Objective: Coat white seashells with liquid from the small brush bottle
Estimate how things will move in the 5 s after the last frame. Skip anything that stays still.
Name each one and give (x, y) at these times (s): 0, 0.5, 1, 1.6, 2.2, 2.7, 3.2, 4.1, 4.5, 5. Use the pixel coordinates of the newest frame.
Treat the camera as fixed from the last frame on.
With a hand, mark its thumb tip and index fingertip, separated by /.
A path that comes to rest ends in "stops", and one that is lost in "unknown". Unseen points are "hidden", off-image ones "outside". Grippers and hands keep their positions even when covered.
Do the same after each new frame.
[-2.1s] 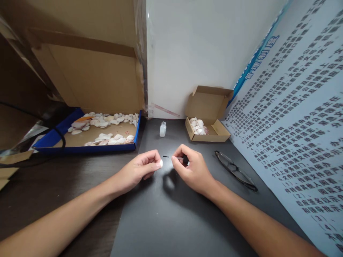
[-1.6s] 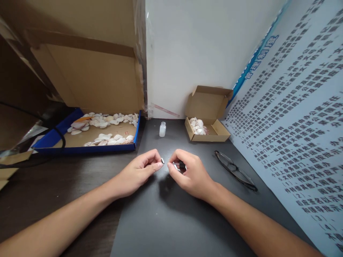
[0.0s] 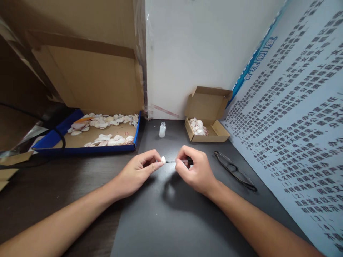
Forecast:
left hand: (164, 162)/(159, 169) (163, 161)/(159, 167) (164, 163)/(160, 170) (162, 161)/(159, 164) (163, 159)/(157, 164) (163, 160)/(158, 165) (164, 163)/(159, 170) (161, 158)/(157, 161) stops
right hand: (177, 162)/(180, 166) (174, 165)/(176, 169) (173, 166)/(175, 169) (171, 159)/(171, 163) (173, 156)/(172, 161) (173, 159)/(174, 164) (170, 162)/(172, 167) (170, 162)/(172, 166) (170, 162)/(170, 166) (169, 162)/(169, 164)

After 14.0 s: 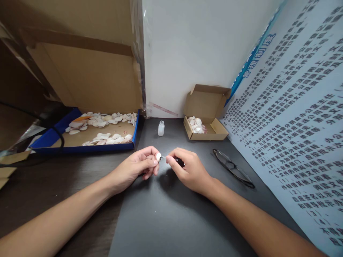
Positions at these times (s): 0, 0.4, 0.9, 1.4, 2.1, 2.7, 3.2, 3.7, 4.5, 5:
black bottle cap with brush: (178, 161) (178, 161) (178, 161) (178, 162) (177, 161) (178, 162) (179, 159) (178, 160) (173, 116) (167, 115)
right hand: (168, 158)/(168, 165) (167, 159)/(168, 165) (167, 158)/(168, 165) (168, 158)/(170, 166) (167, 159)/(171, 167) (167, 159)/(171, 167) (169, 157)/(172, 164) (168, 157)/(169, 162) (171, 117)/(170, 119) (165, 124)/(165, 118)

